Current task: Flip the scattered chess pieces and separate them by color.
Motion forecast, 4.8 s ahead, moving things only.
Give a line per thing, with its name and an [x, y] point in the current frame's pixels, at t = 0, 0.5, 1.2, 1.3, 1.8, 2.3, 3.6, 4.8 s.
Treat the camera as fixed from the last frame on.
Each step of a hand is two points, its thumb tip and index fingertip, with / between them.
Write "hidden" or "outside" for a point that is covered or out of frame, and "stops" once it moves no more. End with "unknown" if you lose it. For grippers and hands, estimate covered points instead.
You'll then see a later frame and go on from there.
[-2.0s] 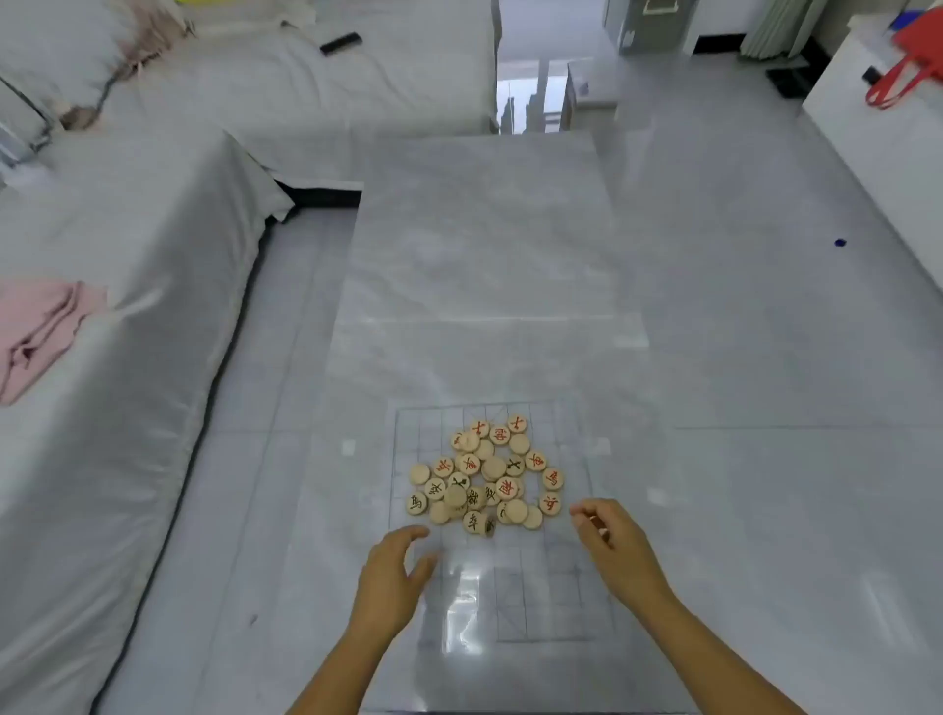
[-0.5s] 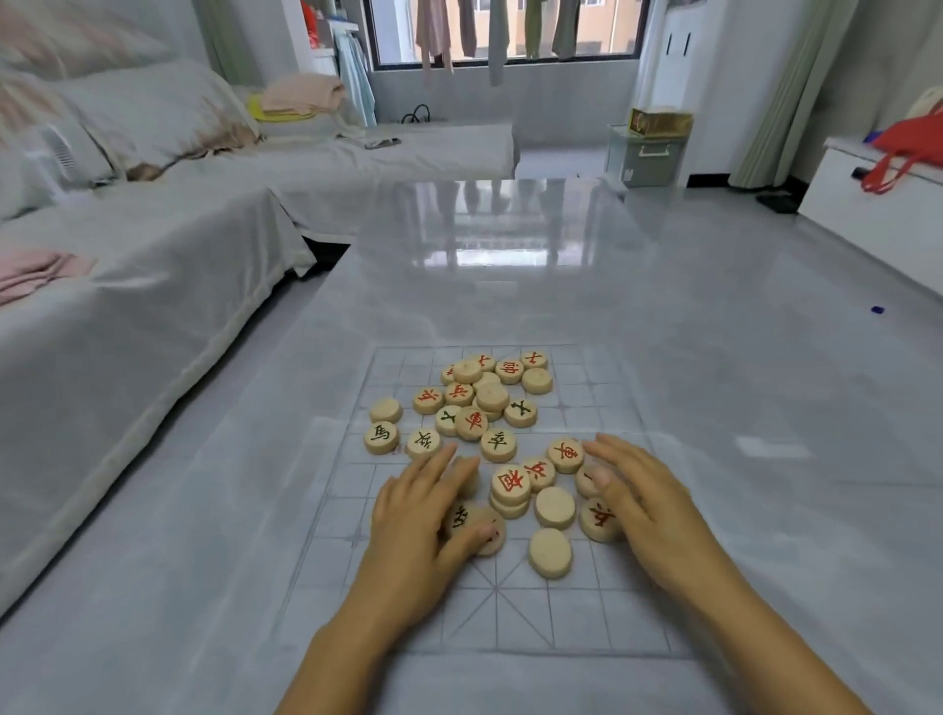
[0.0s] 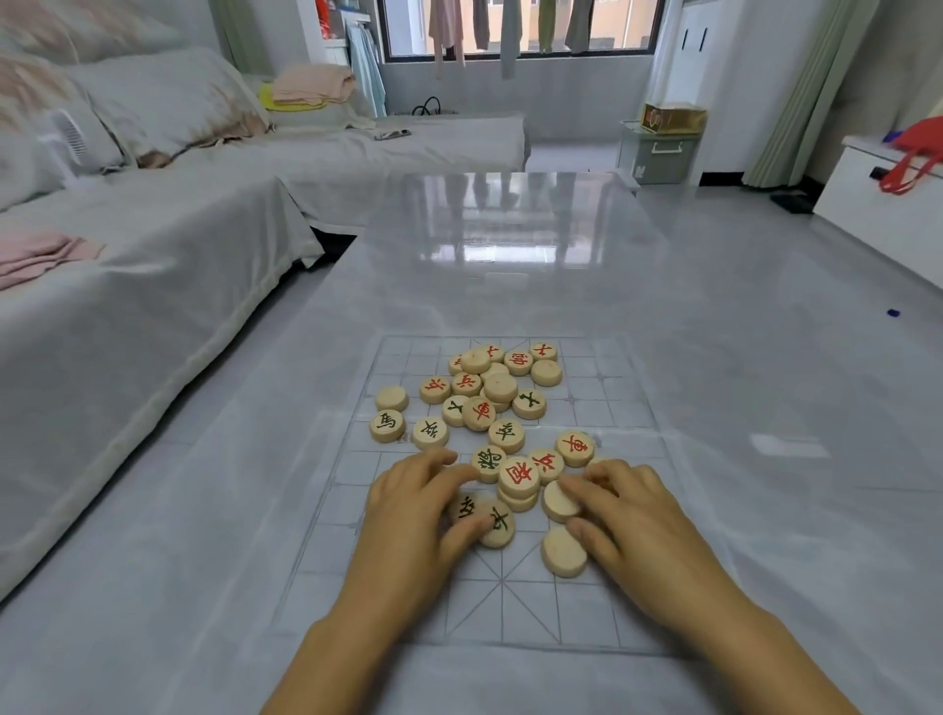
black chariot chess piece: [495, 525] [507, 543] hidden hidden hidden hidden [524, 560] [524, 560]
black soldier chess piece: [561, 500] [574, 519] stops
red elephant chess piece: [519, 475] [519, 475] [519, 475] [519, 475] [519, 475] [519, 475] hidden [531, 509]
black cannon chess piece: hidden hidden hidden hidden hidden hidden [514, 496] [481, 519]
black general chess piece: [489, 463] [489, 463] [489, 463] [489, 463] [489, 463] hidden [488, 465] [469, 475]
red soldier chess piece: [547, 464] [547, 464] [547, 464] [547, 464] [547, 464] [547, 464] [543, 465] [510, 466]
left hand: [497, 514]/[488, 462] [518, 575]/[514, 497] [573, 581]/[553, 531] [583, 596]/[570, 537] [585, 590]/[563, 546] [568, 530]/[550, 529] [509, 508]/[525, 477] [372, 479]/[368, 446]
right hand: [562, 503]/[545, 454] [569, 518]/[549, 466] [622, 468]/[612, 466] [618, 492]/[614, 477] [597, 523]/[598, 482] [598, 520]/[599, 481] [556, 495]/[536, 475] [525, 515]/[511, 494]

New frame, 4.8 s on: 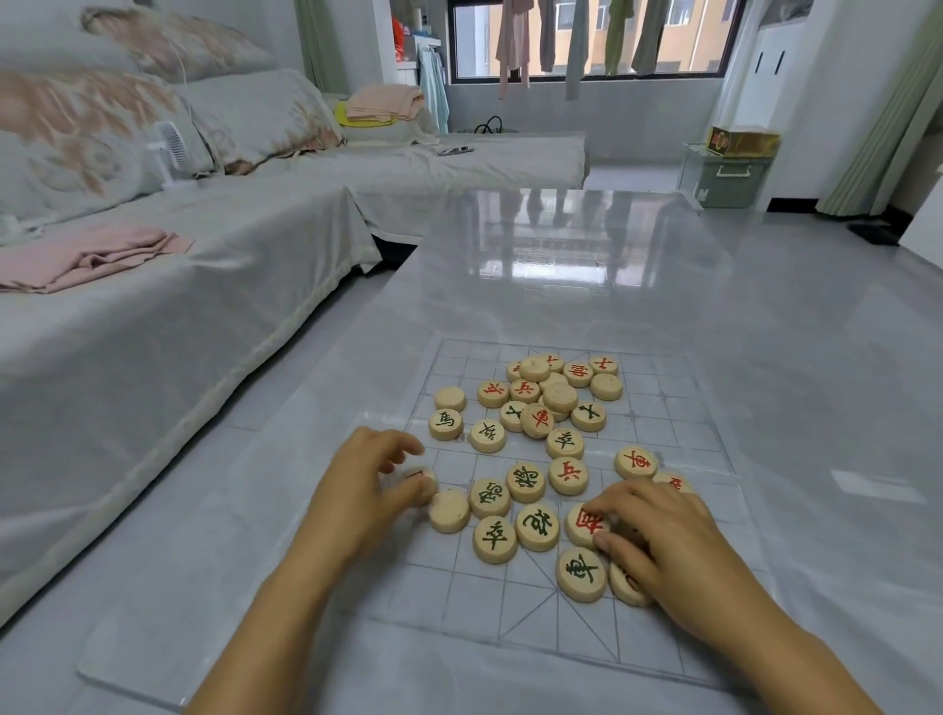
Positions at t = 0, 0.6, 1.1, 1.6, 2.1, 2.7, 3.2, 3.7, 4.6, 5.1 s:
red advisor chess piece: hidden hidden hidden hidden hidden hidden [636, 382] [636, 382] [656, 413] [650, 423]
black cannon chess piece: [448, 510] [450, 530] stops
black horse chess piece: hidden hidden [581, 423] [600, 470] stops
left hand: [432, 474]/[431, 441] [446, 495]/[449, 501] [450, 462]/[452, 447] [480, 475]/[479, 431] [493, 478]/[492, 435] [498, 479]/[499, 438] [618, 512]/[615, 451] [596, 506]/[600, 458] [564, 460]/[550, 405] [572, 471]/[558, 432]
right hand: [586, 527]/[570, 504] [598, 438]/[577, 404] [614, 409]/[623, 444] [631, 402]/[630, 419] [632, 408]/[623, 394] [640, 394]/[626, 376] [619, 444]/[615, 420] [644, 446]/[633, 432] [656, 406]/[645, 393] [666, 404]/[651, 404]

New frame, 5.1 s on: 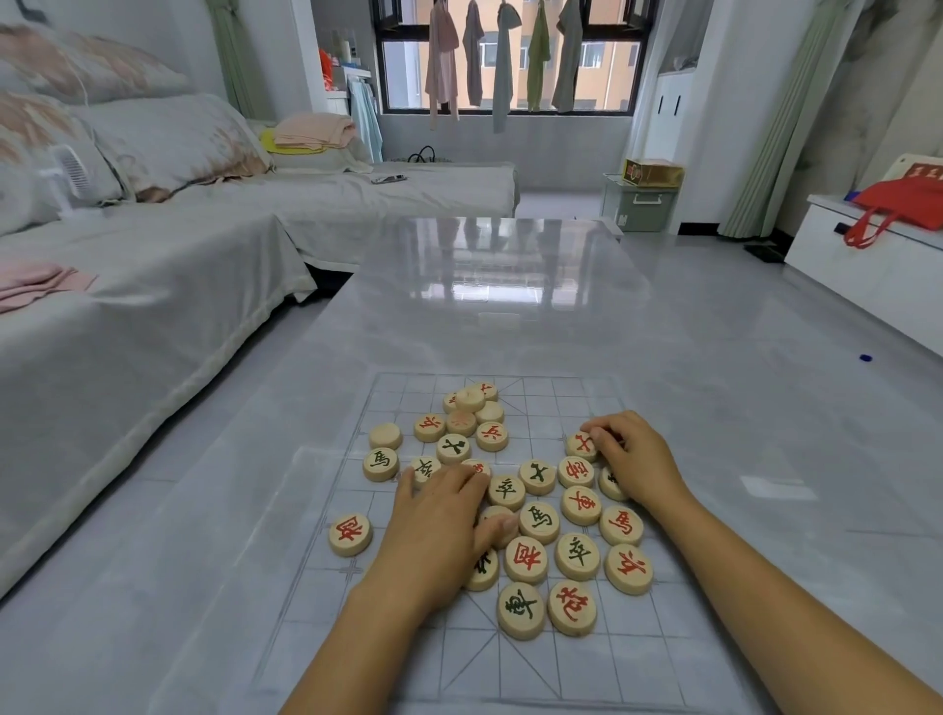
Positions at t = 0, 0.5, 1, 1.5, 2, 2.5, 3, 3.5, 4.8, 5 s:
black elephant chess piece: [424, 540] [424, 540] [424, 540] [424, 540] [424, 540] [424, 540] [424, 540] [424, 540] [422, 534] [392, 511]
black horse chess piece: [380, 463] [382, 471] [383, 480] [385, 490] [394, 504] [390, 501] [389, 502] [384, 505] [411, 524] [417, 528]
left hand: [508, 504]/[495, 464] [426, 478]/[414, 451] [401, 485]/[403, 491] [393, 476]/[385, 454] [405, 488]/[399, 456] [412, 487]/[408, 453] [412, 486]/[407, 453] [406, 495]/[401, 455] [471, 624]/[421, 478] [453, 631]/[408, 476]
right hand: [595, 426]/[582, 426] [491, 420]/[477, 409] [517, 428]/[522, 412] [519, 415]/[519, 405] [478, 411]/[451, 382] [506, 417]/[521, 436] [474, 406]/[481, 395] [472, 409]/[455, 404] [642, 572]/[645, 520] [644, 586]/[642, 524]

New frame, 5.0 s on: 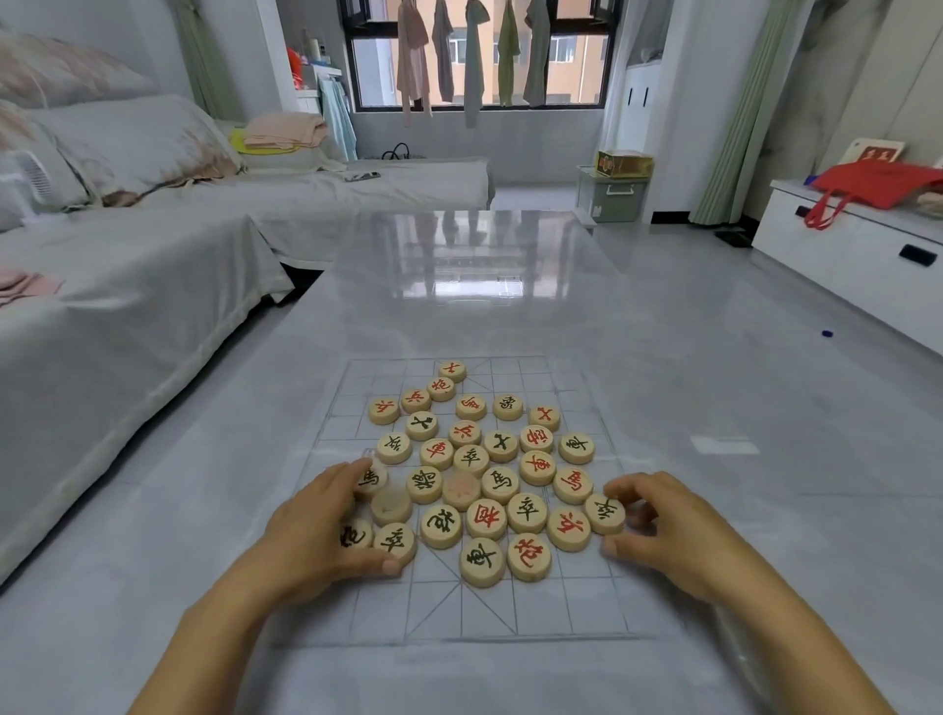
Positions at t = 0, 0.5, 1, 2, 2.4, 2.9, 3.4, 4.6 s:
red soldier chess piece: [569, 528] [569, 528] [569, 528] [581, 552] [534, 582] hidden hidden hidden
red elephant chess piece: hidden [329, 504] [329, 504] [384, 524] [404, 531] [429, 573] [392, 565] [392, 565]
red horse chess piece: [572, 485] [572, 485] [572, 485] [561, 513] [549, 540] hidden hidden [518, 613]
black cannon chess piece: [354, 535] [279, 547] stops
black soldier chess piece: [393, 543] [360, 543] [325, 542] stops
black cannon chess piece: [441, 525] [419, 505] [397, 486] stops
black general chess piece: [424, 484] [424, 484] [420, 459] stops
black horse chess piece: [370, 476] [342, 465] stops
black soldier chess piece: [604, 512] [601, 507] [602, 477] [617, 479] stops
left hand: [413, 575]/[377, 450] [489, 596]/[489, 573] [496, 507]/[485, 445] [335, 486]/[340, 466] [420, 518]/[423, 469] [589, 604]/[574, 573] [544, 646]/[553, 588] [534, 609]/[516, 578]
right hand: [595, 534]/[595, 480] [574, 516]/[563, 482] [599, 474]/[585, 453] [559, 562]/[538, 484] [534, 594]/[541, 546] [522, 430]/[518, 405] [555, 544]/[555, 551] [477, 450]/[473, 416]

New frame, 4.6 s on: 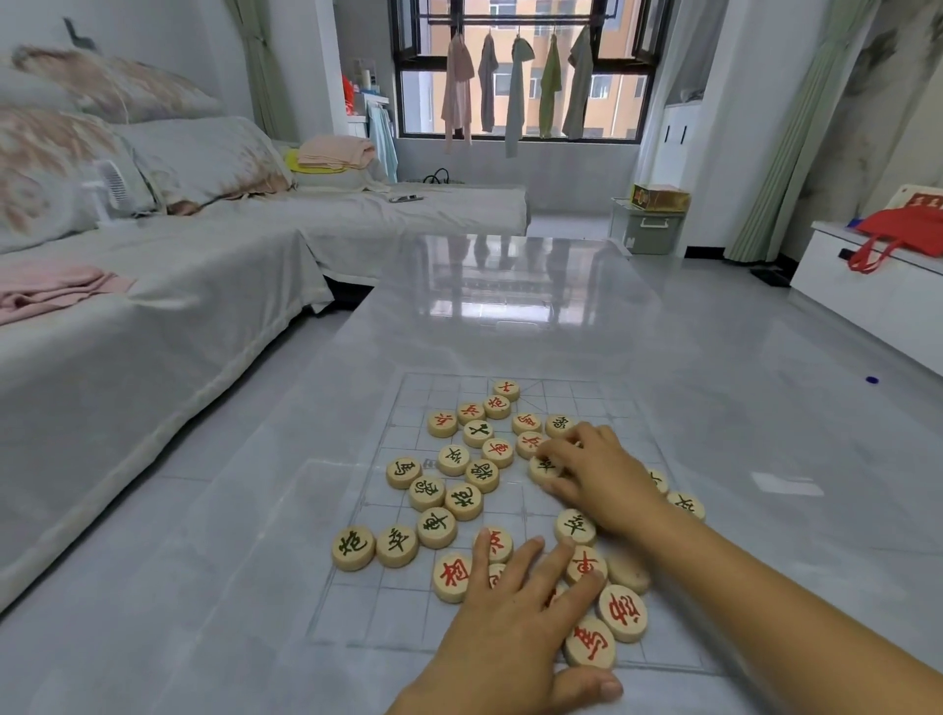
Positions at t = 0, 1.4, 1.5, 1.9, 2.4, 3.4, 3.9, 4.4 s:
red general chess piece: [622, 612] [622, 612] [641, 627] [645, 636] stops
red advisor chess piece: [505, 391] [505, 391] [505, 391] hidden hidden [556, 483] [526, 414] [526, 414]
black chariot chess piece: [436, 526] [436, 526] [436, 526] [436, 526] [436, 526] [436, 526] [442, 530] [447, 496]
red chariot chess piece: [585, 566] [594, 590] stops
black cannon chess piece: [463, 500] [463, 500] [463, 500] [463, 500] [463, 500] [463, 500] [463, 500] [481, 485]
black horse chess piece: [560, 501] [560, 501] [560, 501] [560, 501] [560, 501] [560, 501] [560, 501] [570, 413]
black advisor chess piece: [614, 452] [614, 452] [614, 452] [614, 452] [614, 452] [614, 452] [614, 452] [577, 391]
red cannon chess piece: [497, 405] [497, 405] [497, 405] hidden hidden [546, 430] [536, 399] [536, 399]
left hand: [609, 632]/[578, 601] [603, 611]/[572, 588] [603, 612]/[572, 582] [595, 599]/[567, 576] [581, 613]/[568, 567] [404, 504]/[373, 471] [453, 515]/[419, 457] [496, 478]/[467, 426]
right hand: [538, 469]/[532, 435] [553, 526]/[534, 497] [557, 533]/[531, 504] [474, 417]/[462, 391] [470, 397]/[469, 393] [547, 444]/[534, 424] [650, 510]/[660, 458] [573, 448]/[569, 412]

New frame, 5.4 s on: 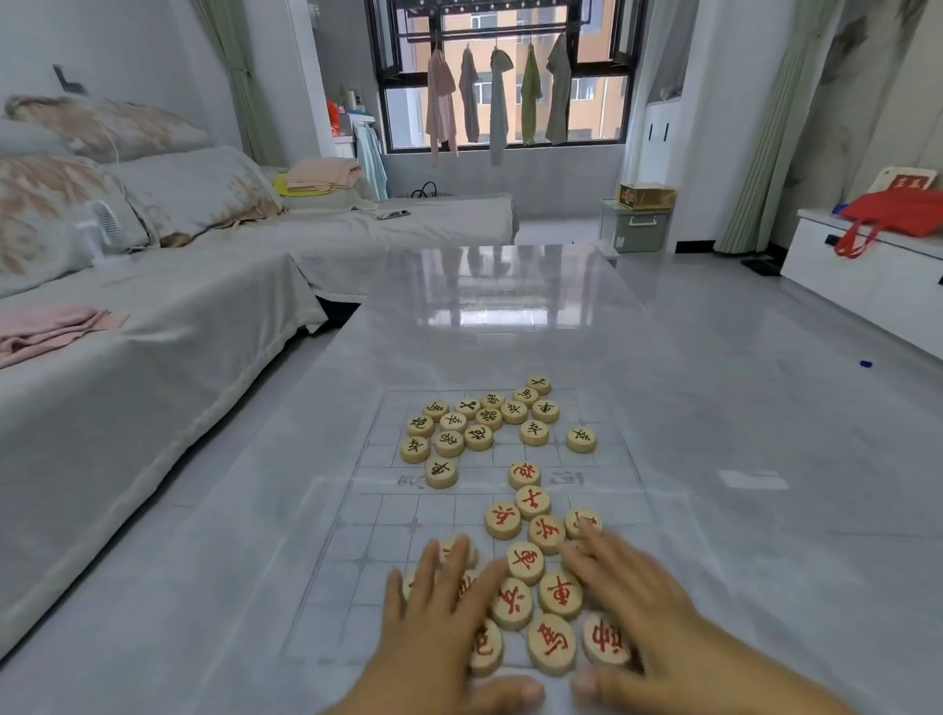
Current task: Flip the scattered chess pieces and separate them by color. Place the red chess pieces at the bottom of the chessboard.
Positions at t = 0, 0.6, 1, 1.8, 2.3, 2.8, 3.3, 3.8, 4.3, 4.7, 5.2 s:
red general chess piece: [606, 640] [518, 504] [553, 501] [567, 525] [493, 638] stops
red cannon chess piece: [483, 646] [472, 501] [465, 504] [458, 511] [449, 539] [449, 539] [451, 538] [441, 512] stops
red advisor chess piece: [617, 591] [617, 591] [617, 591] [562, 488] [537, 500] [537, 500] [546, 496] [566, 565] [563, 564] [561, 564] [568, 612]
red advisor chess piece: [532, 501] [532, 501] [532, 501] [532, 501] [532, 501] [532, 501] [532, 501] [532, 501] [501, 457] [477, 422] [425, 612]
left hand: [548, 703]/[515, 554] [513, 515]/[492, 442] [433, 530]/[402, 479] [456, 528]/[452, 503] [436, 554]/[439, 500] [440, 555]/[443, 504] [466, 537]/[467, 485] [436, 496]/[428, 464] [490, 421]/[493, 416] [488, 421]/[474, 404] [433, 632]/[434, 582]
right hand: [565, 681]/[550, 540] [499, 528]/[507, 447] [571, 502]/[564, 476] [555, 529]/[555, 494] [476, 652]/[473, 581] [477, 666]/[476, 595] [529, 507]/[540, 462] [548, 576]/[556, 534] [539, 574]/[557, 536] [542, 573]/[550, 531] [543, 636]/[553, 565]

